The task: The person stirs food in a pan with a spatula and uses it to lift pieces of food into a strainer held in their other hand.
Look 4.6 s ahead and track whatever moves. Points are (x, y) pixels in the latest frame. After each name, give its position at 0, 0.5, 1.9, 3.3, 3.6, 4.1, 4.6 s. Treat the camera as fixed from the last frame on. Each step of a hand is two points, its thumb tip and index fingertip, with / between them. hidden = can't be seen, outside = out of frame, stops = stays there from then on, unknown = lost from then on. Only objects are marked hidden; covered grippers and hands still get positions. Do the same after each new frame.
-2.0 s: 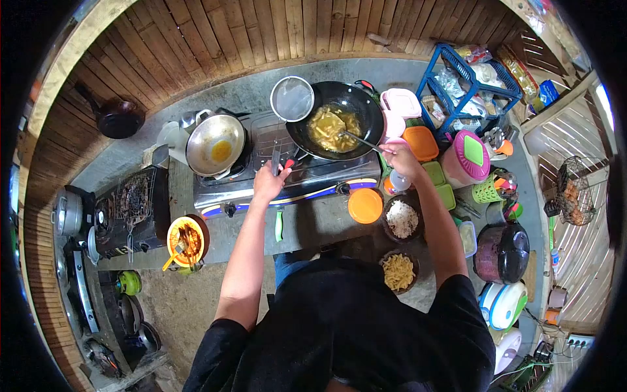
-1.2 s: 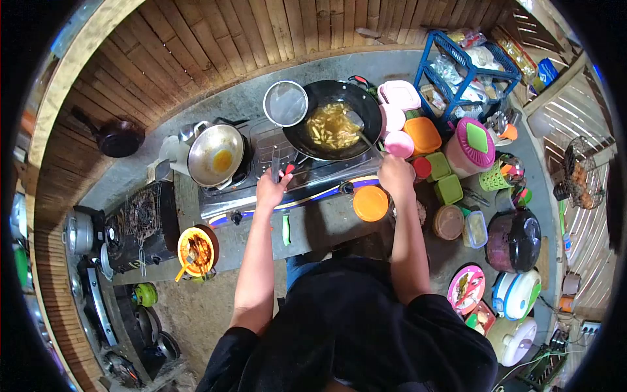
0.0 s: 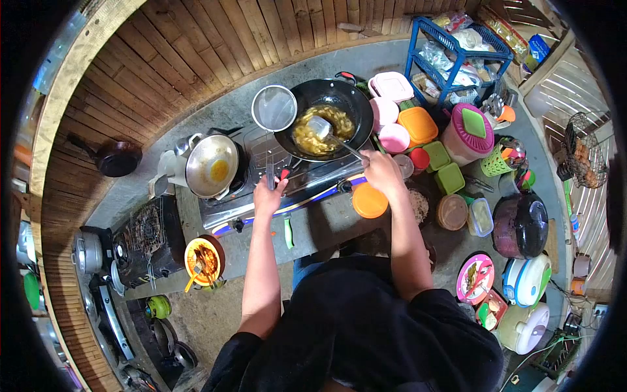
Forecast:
long metal spatula: (334, 139) (356, 107) (333, 134) (353, 102) (345, 122) (325, 131) (336, 125)
right hand: (366, 159)/(363, 151) (384, 139)/(380, 130) (370, 150)/(366, 142) (382, 128)/(382, 121) (370, 132)/(367, 128) (373, 143)/(366, 138) (391, 146)/(385, 136)

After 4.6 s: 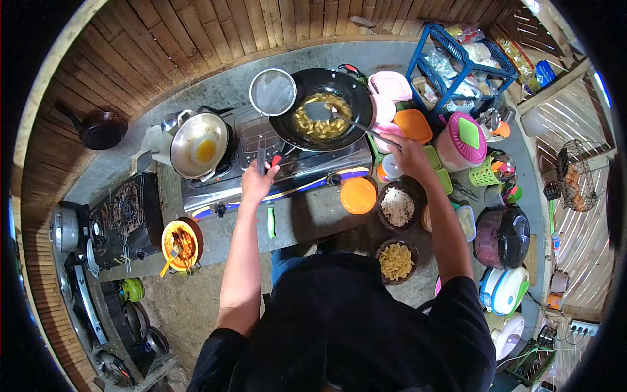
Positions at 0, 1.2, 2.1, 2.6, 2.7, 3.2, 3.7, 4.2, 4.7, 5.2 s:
long metal spatula: (337, 116) (327, 133) (351, 97) (323, 132) (321, 132) (322, 131) (356, 103) (328, 134) (352, 97) (333, 120)
right hand: (390, 144)/(385, 134) (383, 155)/(378, 146) (389, 129)/(386, 119) (374, 149)/(369, 144) (375, 150)/(369, 142) (380, 157)/(375, 146) (388, 136)/(386, 126) (368, 153)/(364, 146) (383, 133)/(382, 122) (367, 137)/(365, 131)

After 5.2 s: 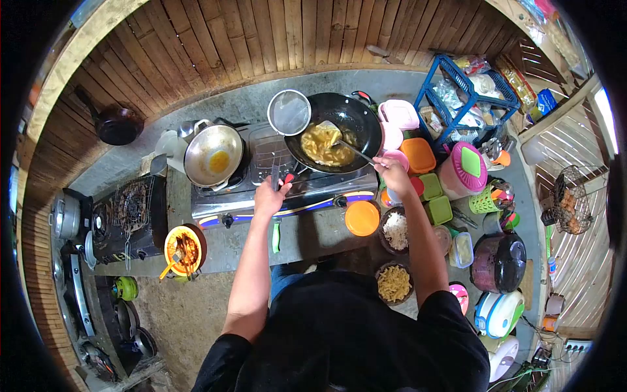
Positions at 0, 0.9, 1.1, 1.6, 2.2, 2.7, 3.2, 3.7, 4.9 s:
long metal spatula: (345, 144) (359, 147) (343, 158) (367, 122) (334, 144) (373, 134) (344, 150) (360, 155) (341, 145)
right hand: (375, 163)/(374, 157) (386, 165)/(387, 158) (377, 173)/(375, 167) (390, 155)/(391, 147) (365, 169)/(364, 163) (384, 174)/(388, 163) (368, 183)/(369, 172) (376, 180)/(378, 176) (369, 178)/(369, 170)

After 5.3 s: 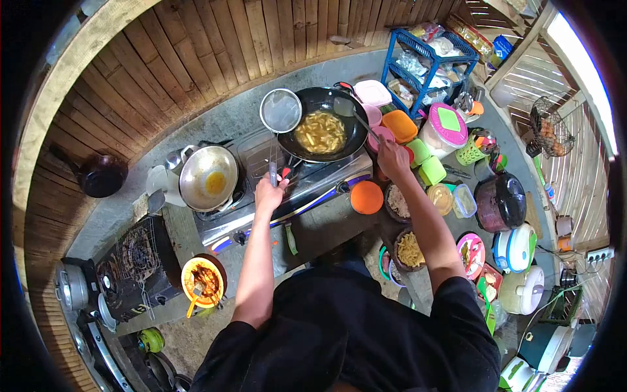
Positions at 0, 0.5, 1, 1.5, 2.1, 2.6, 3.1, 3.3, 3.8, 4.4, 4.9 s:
long metal spatula: (356, 116) (328, 138) (359, 122) (336, 126) (339, 128) (354, 112) (328, 134) (340, 117) (337, 129) (355, 118) (327, 132)
right hand: (380, 141)/(381, 134) (370, 152)/(367, 151) (385, 144)/(385, 137) (372, 146)/(368, 141) (365, 138)/(359, 134) (383, 137)/(378, 128) (368, 149)/(362, 142) (377, 139)/(373, 132) (362, 141)/(357, 134) (386, 144)/(381, 134) (364, 148)/(358, 142)

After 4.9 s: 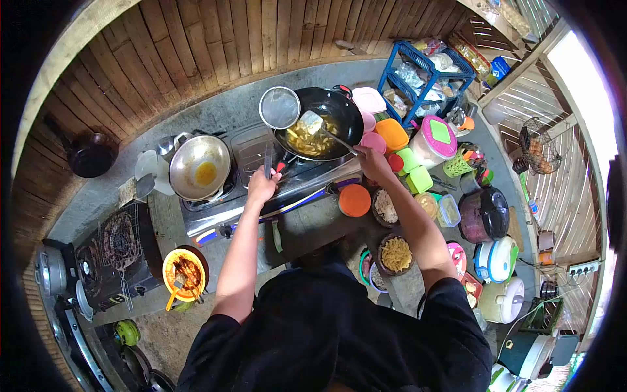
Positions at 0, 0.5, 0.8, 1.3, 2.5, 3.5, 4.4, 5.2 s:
long metal spatula: (324, 131) (350, 127) (331, 149) (351, 111) (345, 128) (348, 131) (345, 123) (335, 120)
right hand: (359, 150)/(354, 144) (380, 145)/(376, 142) (366, 156)/(360, 156) (375, 135)/(371, 125) (373, 146)/(368, 142) (376, 151)/(373, 143) (368, 140)/(365, 134) (361, 136)/(357, 130)

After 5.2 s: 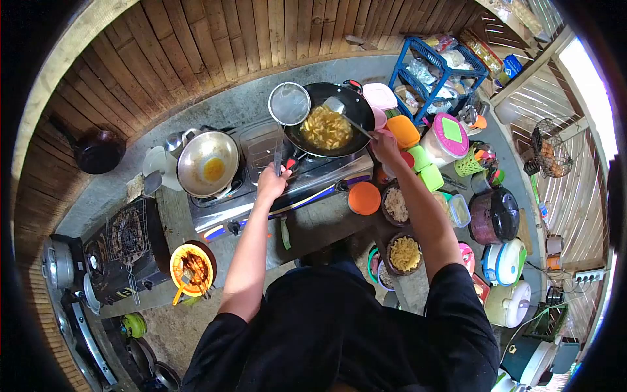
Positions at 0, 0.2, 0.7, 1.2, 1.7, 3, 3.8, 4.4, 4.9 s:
long metal spatula: (345, 117) (336, 129) (358, 115) (346, 145) (335, 134) (334, 134) (336, 138) (363, 119) (334, 141)
right hand: (371, 134)/(368, 127) (361, 141)/(358, 139) (386, 139)/(382, 133) (375, 155)/(369, 150) (379, 153)/(374, 146) (377, 150)/(372, 146) (364, 145)/(359, 143) (391, 142)/(387, 134) (377, 156)/(372, 151)

